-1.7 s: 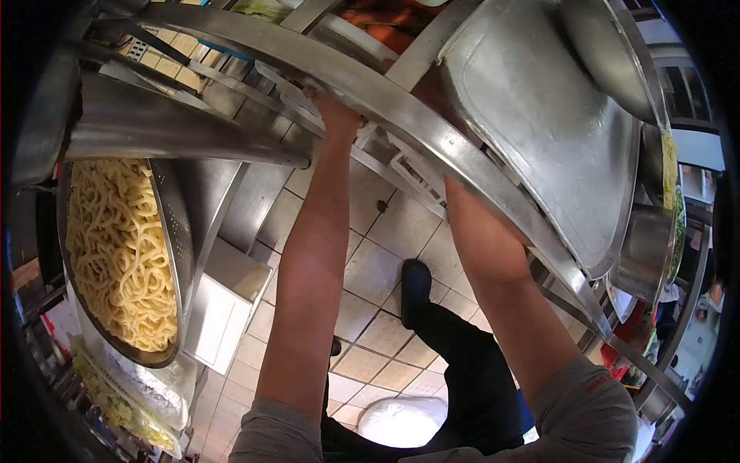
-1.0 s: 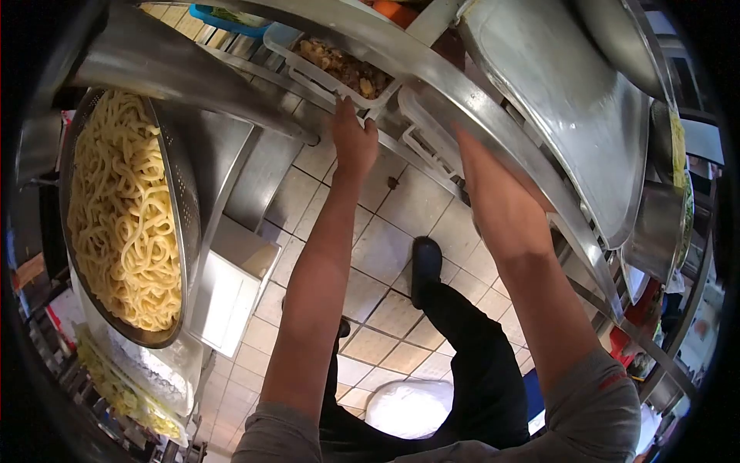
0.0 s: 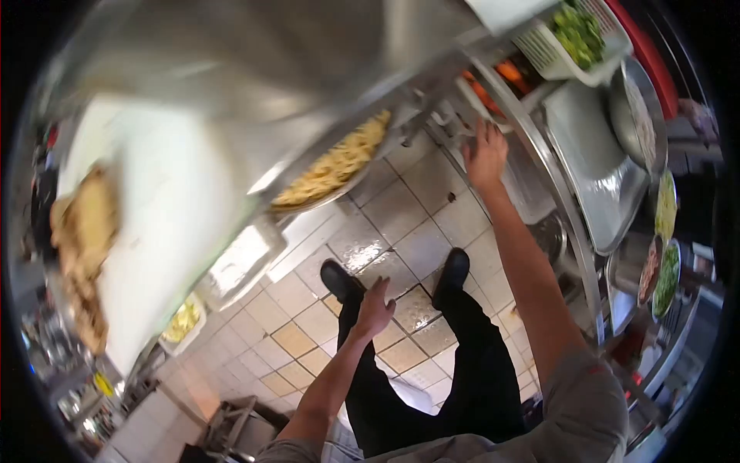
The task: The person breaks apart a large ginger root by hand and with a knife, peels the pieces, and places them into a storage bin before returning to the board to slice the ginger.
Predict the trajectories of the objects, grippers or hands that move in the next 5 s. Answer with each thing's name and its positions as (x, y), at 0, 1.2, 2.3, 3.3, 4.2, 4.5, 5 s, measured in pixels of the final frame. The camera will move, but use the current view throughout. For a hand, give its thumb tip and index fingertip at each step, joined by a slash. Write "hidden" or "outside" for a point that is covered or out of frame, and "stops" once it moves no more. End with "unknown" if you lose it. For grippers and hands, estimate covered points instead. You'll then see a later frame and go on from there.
cleaver with red handle: hidden (75, 114) (75, 114) (75, 114) (86, 118) (51, 169) (67, 307)
ginger chunk: (92, 333) (92, 333) (115, 187) (115, 239) (90, 237) (86, 254) (160, 266)
elongated ginger piece: hidden (36, 306) (36, 306) (66, 318) (75, 299) stops
large knobby ginger root: (88, 220) (88, 220) (88, 220) (105, 330) (82, 343) stops
small round ginger knob: hidden (33, 261) (33, 261) (53, 293) (61, 283) stops
left hand: (393, 301)/(387, 277) (151, 409)/(141, 397) (93, 368)/(92, 356) (99, 346)/(82, 337) (53, 292)/(50, 264) (49, 321)/(35, 298) (94, 339)/(83, 327)
right hand: (465, 144)/(479, 119) (245, 432)/(216, 407) (69, 244)/(58, 193) (63, 300)/(51, 268) (99, 97)/(98, 81) (60, 192)/(72, 168) (96, 365)/(105, 360)

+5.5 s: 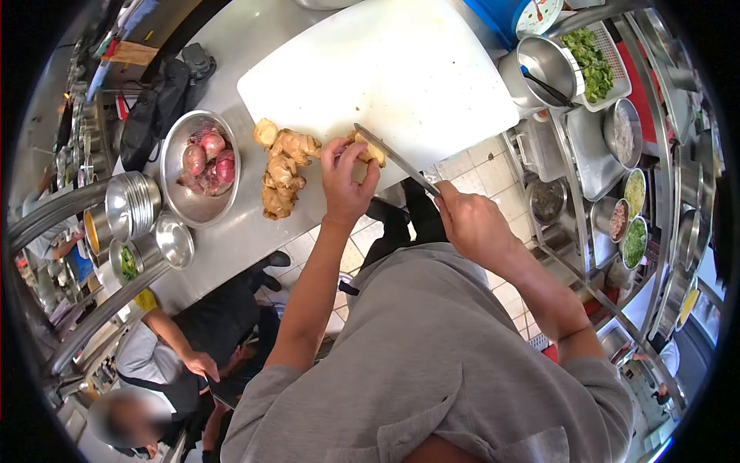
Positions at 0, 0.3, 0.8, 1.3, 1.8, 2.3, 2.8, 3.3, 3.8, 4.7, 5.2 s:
cleaver with red handle: (399, 161) (389, 152) (353, 126) (377, 120) (376, 134) (368, 137) (252, 192) (216, 256) (214, 264) (314, 175) (362, 195)
steel colander of red onions: (200, 169) (200, 169) (200, 169) (200, 169) (200, 169) (200, 169) (217, 190) (222, 185) stops
ginger chunk: (368, 148) (366, 149) (363, 144) (368, 150) (344, 175) (223, 183) (213, 220) (220, 219) (213, 233) (279, 216) (343, 180)
left hand: (374, 164)/(364, 146) (374, 162)/(363, 145) (371, 164)/(361, 144) (372, 166)/(362, 150) (350, 181)/(324, 160) (227, 186)/(216, 178) (204, 222)/(210, 205) (211, 236)/(214, 223) (205, 248)/(210, 235) (293, 224)/(265, 203) (350, 187)/(336, 166)
right hand: (442, 203)/(448, 201) (441, 197)/(445, 192) (396, 166)/(397, 158) (410, 159)/(415, 156) (411, 170)/(405, 155) (404, 167)/(394, 153) (277, 210)/(291, 196) (249, 251)/(259, 236) (239, 269)/(260, 227) (348, 213)/(361, 212) (403, 237)/(403, 216)

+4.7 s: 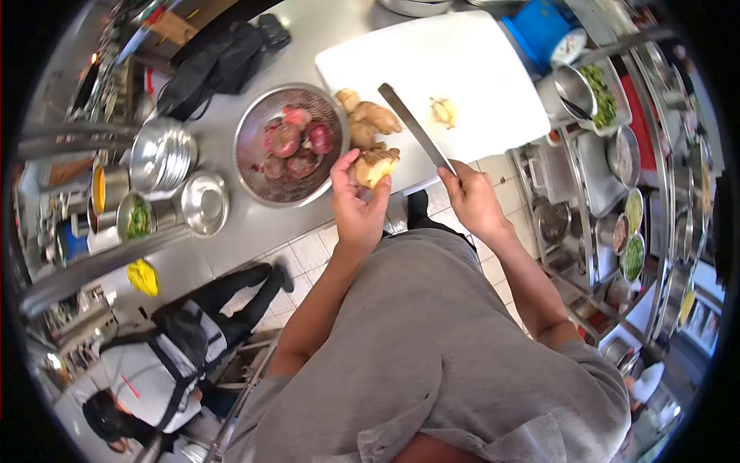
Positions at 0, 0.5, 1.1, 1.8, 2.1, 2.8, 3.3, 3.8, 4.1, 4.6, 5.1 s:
cleaver with red handle: (419, 132) (451, 159) (453, 160) (438, 150) (428, 130) (427, 132) (435, 106) (442, 133) (434, 121) (435, 106) (428, 109)
ginger chunk: (373, 167) (422, 153) (427, 151) (429, 150) (429, 150) (427, 151) (429, 147) (421, 137) (423, 141) (435, 136) (433, 136)
left hand: (386, 176)/(361, 152) (428, 160)/(417, 140) (431, 158)/(425, 146) (434, 163)/(434, 148) (431, 161)/(425, 139) (430, 161)/(423, 140) (431, 154)/(426, 134) (433, 141)/(422, 128) (435, 143)/(426, 132) (438, 143)/(431, 127) (439, 141)/(428, 127)
right hand: (442, 172)/(448, 177) (481, 202)/(479, 185) (491, 206)/(487, 185) (481, 201)/(476, 179) (461, 174)/(460, 169) (460, 178)/(461, 175) (458, 143)/(459, 147) (481, 180)/(482, 175) (471, 167)/(472, 165) (460, 141)/(465, 145) (455, 139)/(461, 144)

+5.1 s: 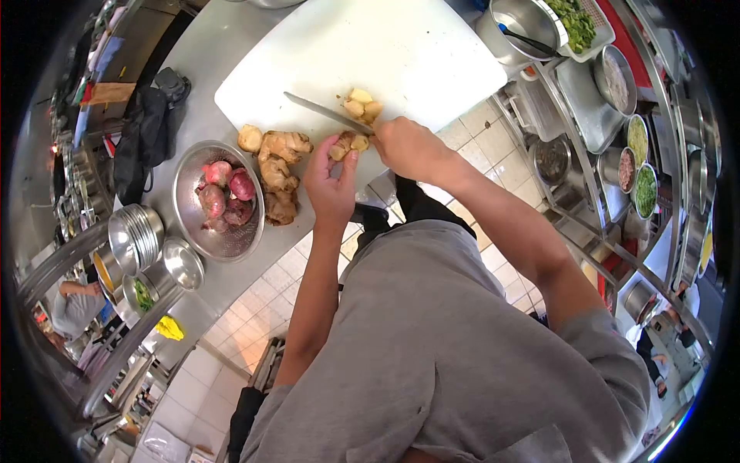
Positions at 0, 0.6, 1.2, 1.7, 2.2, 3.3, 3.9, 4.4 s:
cleaver with red handle: (333, 115) (343, 125) (336, 99) (329, 126) (340, 121) (335, 119) (340, 132) (337, 135)
left hand: (354, 149)/(339, 135) (350, 154)/(330, 134) (353, 160)/(331, 134) (356, 161)/(330, 138) (355, 167)/(334, 140) (338, 148)/(325, 135) (345, 165)/(336, 145) (350, 171)/(334, 163)
right hand: (375, 138)/(387, 139) (388, 158)/(401, 160) (373, 137)/(382, 138) (379, 159)/(381, 155) (380, 152)/(393, 156) (372, 156)/(378, 156) (388, 170)/(398, 172) (391, 175)/(396, 174)

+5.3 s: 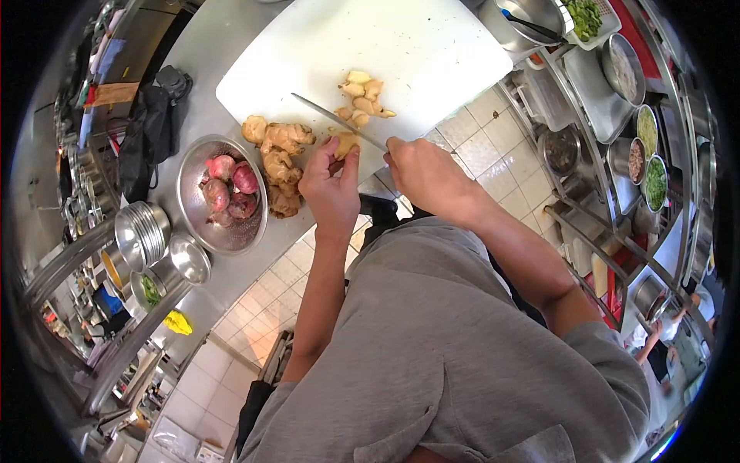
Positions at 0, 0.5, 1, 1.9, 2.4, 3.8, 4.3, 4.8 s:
cleaver with red handle: (342, 123) (338, 118) (339, 112) (371, 98) (360, 128) (338, 95) (360, 117) (352, 130)
ginger chunk: (345, 145) (347, 146) (212, 160) (201, 162) stops
elongated ginger piece: (289, 137) (289, 137) (289, 137) (297, 113) (333, 132) (331, 138) (332, 134) (346, 122)
left hand: (352, 151)/(339, 142) (355, 153)/(340, 142) (215, 169)/(195, 165) (303, 128)/(290, 105) (343, 143)/(325, 125) (335, 153)/(331, 129) (347, 139)/(319, 121) (356, 138)/(337, 124)
right hand: (392, 160)/(402, 162) (379, 151)/(390, 153) (374, 141)/(385, 142) (410, 128)/(418, 132) (412, 167)/(420, 166) (381, 130)/(388, 129) (401, 153)/(412, 156) (427, 170)/(425, 162)

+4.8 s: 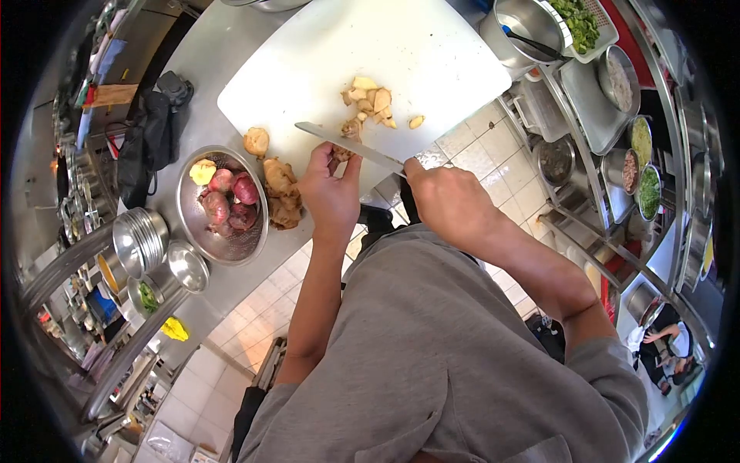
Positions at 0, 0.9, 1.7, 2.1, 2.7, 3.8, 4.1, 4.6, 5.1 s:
cleaver with red handle: (354, 147) (327, 112) (333, 115) (349, 127) (316, 121) (331, 168) (327, 170) stops
elongated ginger piece: (347, 138) (339, 139) (337, 152) (344, 147) (336, 149) (337, 151) (339, 153) stops
left hand: (357, 155)/(338, 139) (352, 146)/(335, 130) (339, 157)/(320, 136) (362, 158)/(328, 138) (348, 166)/(331, 145) (317, 161)/(327, 154) (317, 161)/(330, 155) stops
right hand: (426, 188)/(424, 180) (372, 141)/(374, 140) (373, 137)/(374, 136) (393, 158)/(406, 161) (372, 146)/(375, 144) (397, 195)/(395, 180) (397, 197)/(388, 172) (391, 190)/(385, 173) (393, 192)/(388, 180)

